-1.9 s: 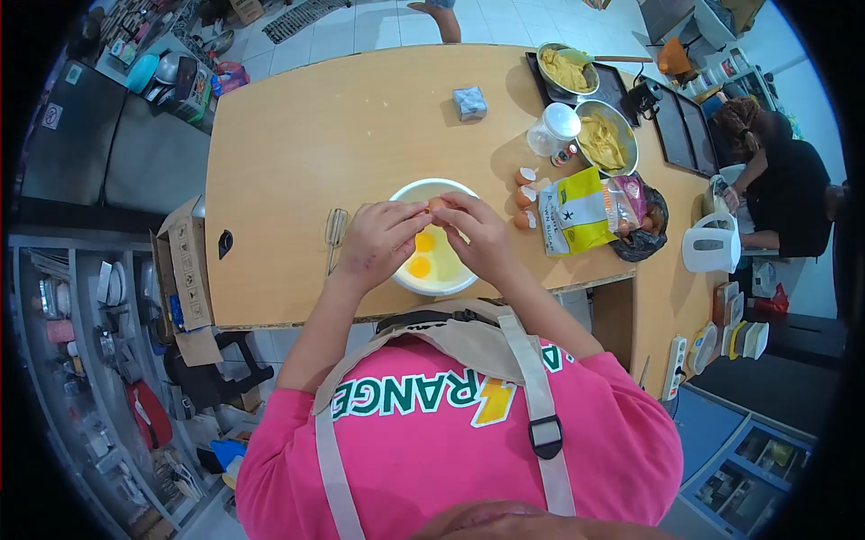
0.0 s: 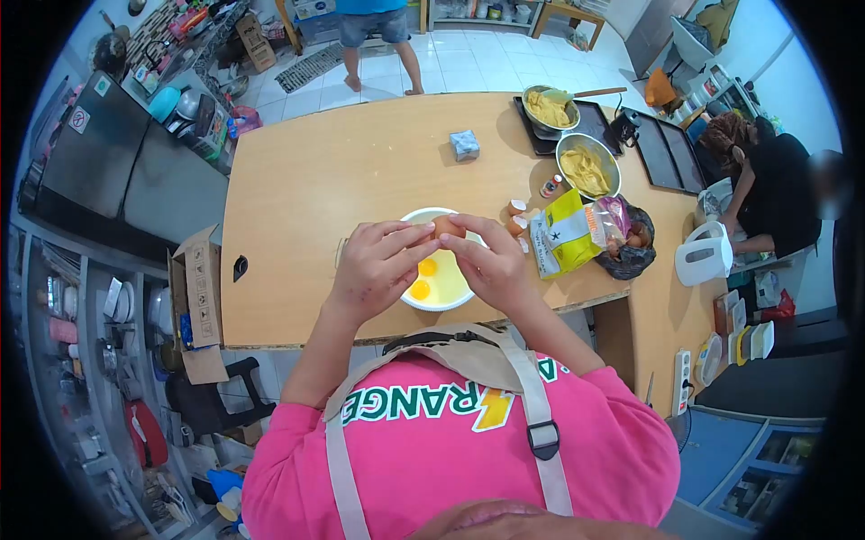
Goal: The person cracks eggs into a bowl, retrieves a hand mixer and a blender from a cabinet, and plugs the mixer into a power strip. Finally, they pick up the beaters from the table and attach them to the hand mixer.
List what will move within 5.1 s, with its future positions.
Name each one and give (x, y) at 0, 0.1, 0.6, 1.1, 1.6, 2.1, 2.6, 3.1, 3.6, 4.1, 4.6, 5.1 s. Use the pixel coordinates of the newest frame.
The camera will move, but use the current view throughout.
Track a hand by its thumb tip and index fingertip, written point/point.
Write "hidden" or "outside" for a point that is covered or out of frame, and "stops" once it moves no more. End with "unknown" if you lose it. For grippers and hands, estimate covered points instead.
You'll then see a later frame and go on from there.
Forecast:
brown egg shell: hidden (447, 228) (440, 229) (447, 259) (490, 262) (519, 264) stops

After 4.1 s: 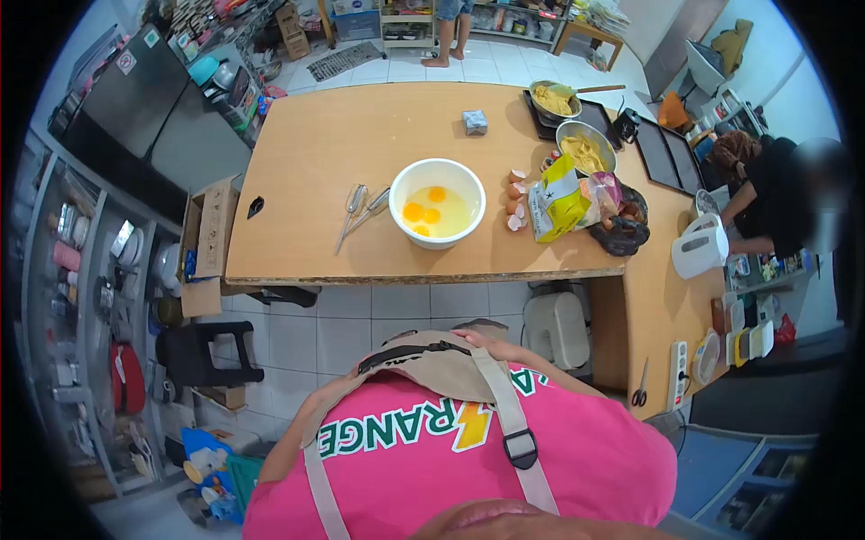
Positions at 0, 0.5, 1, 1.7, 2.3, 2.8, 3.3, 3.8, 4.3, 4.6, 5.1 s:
blue-framed glass sliding cabinet door: (800, 376) (800, 376) (800, 376) (800, 376) (800, 376) (800, 376) (800, 376) (800, 376) hidden hidden (758, 496)
left hand: (358, 373)/(371, 364) (374, 362)/(393, 348) (363, 366)/(383, 364) (528, 381)/(544, 366) unknown
right hand: (466, 334)/(452, 330) (424, 355)/(410, 346) (440, 361)/(426, 355) (533, 398)/(527, 376) unknown

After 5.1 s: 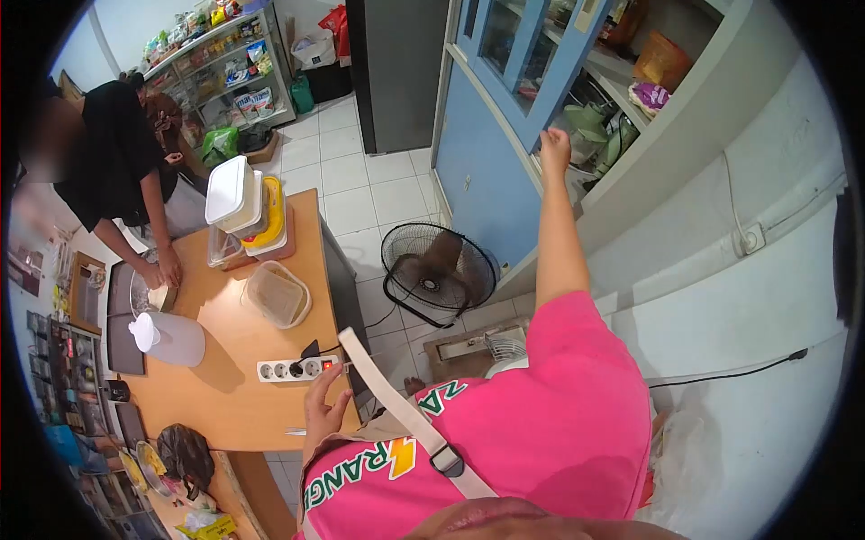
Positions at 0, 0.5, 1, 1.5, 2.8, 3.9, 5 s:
chopper bowl with green lid: (582, 134) (582, 134) (582, 134) (582, 134) (595, 132) (563, 87) (564, 91)
left hand: (349, 388)/(339, 366) (383, 385)/(381, 361) (430, 439)/(438, 423) (525, 312)/(529, 295) (587, 131)/(593, 102) (570, 118)/(581, 103) (625, 152)/(614, 144)
right hand: (537, 125)/(545, 120) (496, 286)/(491, 284) (504, 436)/(503, 429) (595, 466)/(595, 459) (621, 153)/(638, 126) stops

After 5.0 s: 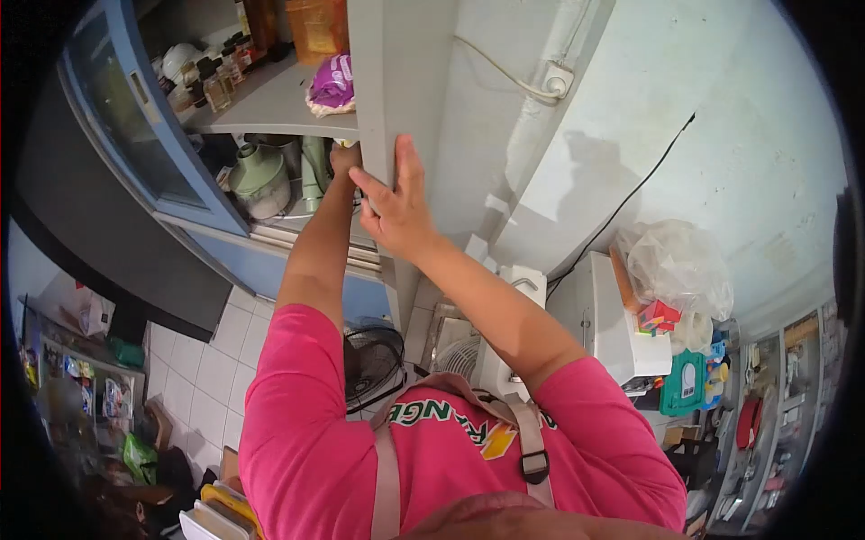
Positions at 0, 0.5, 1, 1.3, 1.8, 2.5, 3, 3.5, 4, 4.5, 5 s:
white hand mixer: hidden (304, 181) (223, 339) (226, 382) (209, 465) (186, 463) (204, 449) (281, 381) (296, 353) (290, 371) (291, 379)
green stick blender body: (315, 170) (315, 170) (315, 170) (310, 198) (325, 189) (311, 231) (325, 290) (329, 326) (322, 347) (319, 376) (321, 394)
chopper bowl with green lid: (259, 181) (259, 181) (259, 181) (259, 181) (259, 181) (259, 181) (259, 181) (259, 181) (259, 181) (259, 181) (294, 197)
left hand: (364, 137)/(347, 139) (311, 206)/(301, 189) (256, 384)/(233, 372) (260, 434)/(235, 411) (234, 517)/(193, 468) (229, 503)/(198, 484) (233, 487)/(214, 480) (299, 361)/(288, 355) (327, 342)/(320, 328) (321, 368)/(312, 350) (330, 393)/(311, 367)
right hand: (370, 194)/(351, 169) (365, 197)/(351, 168) (334, 280)/(325, 265) (298, 232)/(298, 212) (313, 199)/(319, 187) (336, 229)/(332, 211) (347, 281)/(345, 259) (341, 330)/(336, 304) (338, 377)/(335, 347) (275, 262)/(285, 215) (270, 191)/(305, 153)

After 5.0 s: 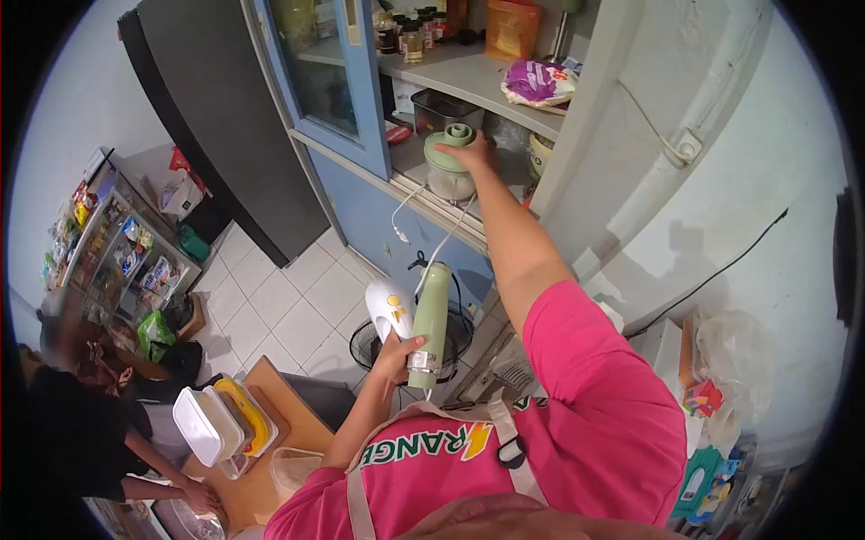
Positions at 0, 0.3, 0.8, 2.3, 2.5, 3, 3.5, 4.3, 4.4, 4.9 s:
green stick blender body: (430, 324) (432, 331) (432, 343) hidden hidden hidden hidden hidden hidden hidden
chopper bowl with green lid: (453, 162) (450, 161) (450, 158) (628, 536) outside hidden hidden hidden hidden hidden
left hand: (423, 335)/(410, 309) (427, 342)/(413, 313) (429, 359)/(412, 322) unknown
right hand: (435, 147)/(472, 130) (435, 140)/(462, 132) (438, 146)/(465, 128) (636, 538)/(659, 507) outside unknown

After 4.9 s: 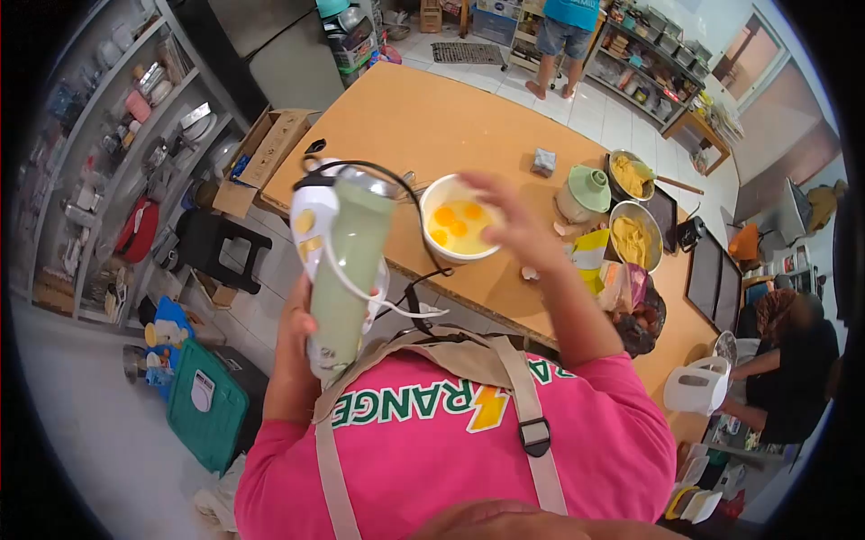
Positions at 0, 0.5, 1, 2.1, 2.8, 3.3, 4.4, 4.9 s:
white hand mixer: (316, 243) (303, 239) (243, 253) (189, 191) (165, 259) (137, 264) (161, 239) (186, 250)
green stick blender body: (347, 270) (342, 269) (315, 170) (195, 37) (311, 74) (353, 108) stops
left hand: (304, 326)/(351, 255) (318, 302)/(338, 249) (254, 276)/(252, 254) (213, 186)/(205, 182) (180, 242)/(173, 245) (150, 255)/(145, 257) (183, 235)/(175, 234) (207, 242)/(201, 240)
right hand: (481, 220)/(471, 167) (345, 268)/(375, 230) (337, 118)/(350, 79) (252, 31)/(222, 35) (316, 67)/(315, 75) (350, 108)/(359, 108) (296, 204)/(294, 199) (313, 104)/(315, 104)

